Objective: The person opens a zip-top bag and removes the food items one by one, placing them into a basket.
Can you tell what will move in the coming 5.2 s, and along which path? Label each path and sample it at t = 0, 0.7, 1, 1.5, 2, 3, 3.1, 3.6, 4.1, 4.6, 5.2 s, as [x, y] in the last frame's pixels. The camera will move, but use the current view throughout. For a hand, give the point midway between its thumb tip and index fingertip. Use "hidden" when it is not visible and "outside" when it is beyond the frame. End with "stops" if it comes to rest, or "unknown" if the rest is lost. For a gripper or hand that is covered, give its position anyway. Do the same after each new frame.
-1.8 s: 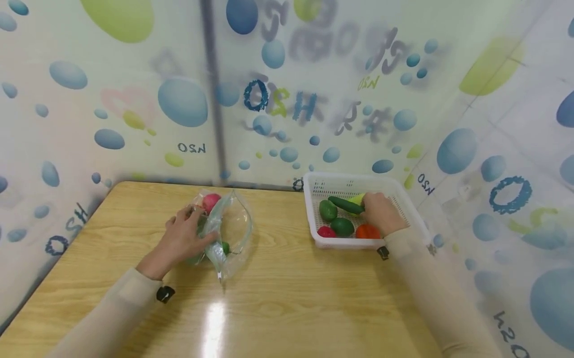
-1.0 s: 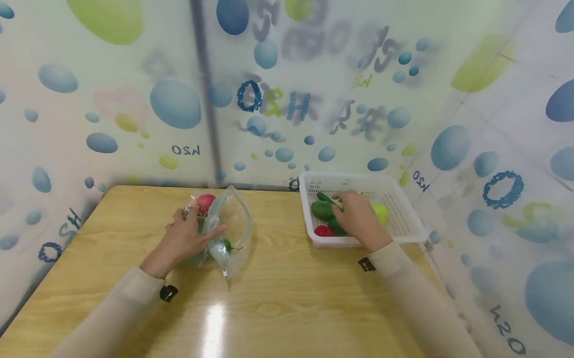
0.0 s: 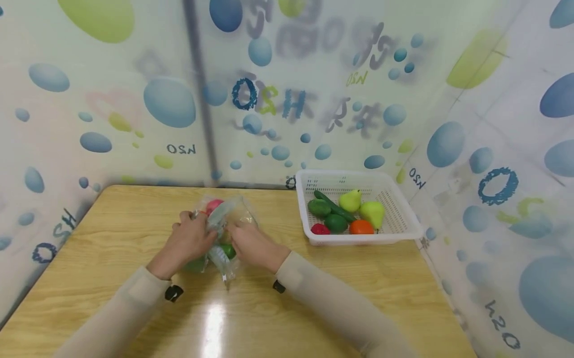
clear zip-top bag: [222, 235] [217, 234] [216, 235] [216, 238] stops
orange persimmon with leafy cap: hidden hidden hidden [227, 234] [229, 235] [239, 234] [240, 233] [263, 217] [305, 204] [319, 209] [318, 211]
left hand: [205, 230] [203, 231] [202, 230] [204, 231] [203, 227] [206, 219] [205, 219] [200, 220] [196, 221] [197, 221] [204, 218]
right hand: [224, 235] [228, 230] [222, 234] [218, 240] [217, 237] [227, 236] [230, 235] [255, 218] [297, 206] [310, 210] [306, 214]

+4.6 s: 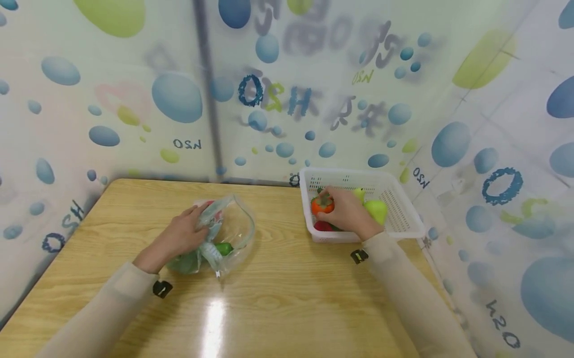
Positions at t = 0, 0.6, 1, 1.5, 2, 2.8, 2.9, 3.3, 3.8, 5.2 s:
pinkish red apple: [211, 208] [211, 208] [211, 208] hidden hidden hidden hidden hidden [222, 222] [236, 226]
left hand: [202, 215] [209, 213] [212, 213] [212, 214] [214, 215] [217, 217] [216, 218] [216, 217] [210, 219] [212, 237]
right hand: [314, 207] [310, 211] [313, 208] [305, 199] [283, 201] [239, 218] [236, 219] [228, 223] [230, 223] [222, 222]

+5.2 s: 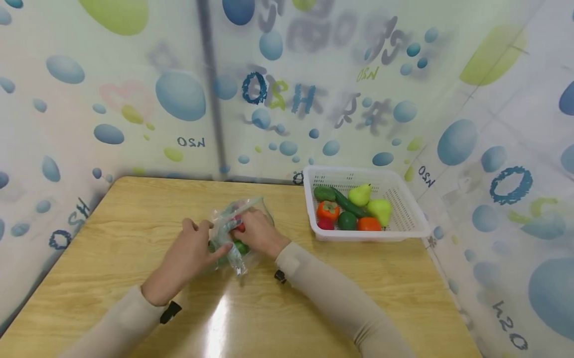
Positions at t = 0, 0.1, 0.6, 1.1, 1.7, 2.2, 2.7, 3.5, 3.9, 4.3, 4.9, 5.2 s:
pinkish red apple: [239, 225] [240, 225] [243, 225] [242, 226] [240, 233] [251, 229] [278, 214] [367, 200] [391, 216] [392, 219] [393, 224] [394, 227]
left hand: [216, 236] [216, 239] [217, 244] [215, 245] [212, 242] [211, 244] [210, 243] [209, 242] [208, 242] [208, 242] [212, 246] [213, 250]
right hand: [226, 220] [226, 220] [227, 221] [230, 219] [231, 228] [242, 229] [271, 215] [359, 197] [386, 215] [383, 216] [350, 202] [320, 205]

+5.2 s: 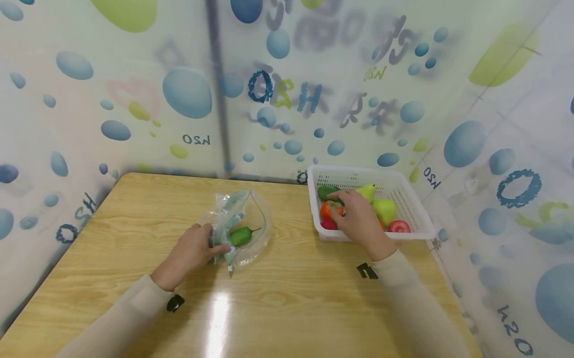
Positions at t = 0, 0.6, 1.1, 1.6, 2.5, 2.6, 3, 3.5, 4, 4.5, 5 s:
long green pepper: [237, 238] [237, 238] [234, 238] [234, 239] [236, 237] [236, 237] [237, 237] [239, 232] [246, 222] [270, 203] [327, 191]
right hand: [325, 204] [249, 227] [238, 229] [235, 233] [238, 229] [238, 231] [241, 230] [242, 226] [251, 215] [276, 201] [329, 194]

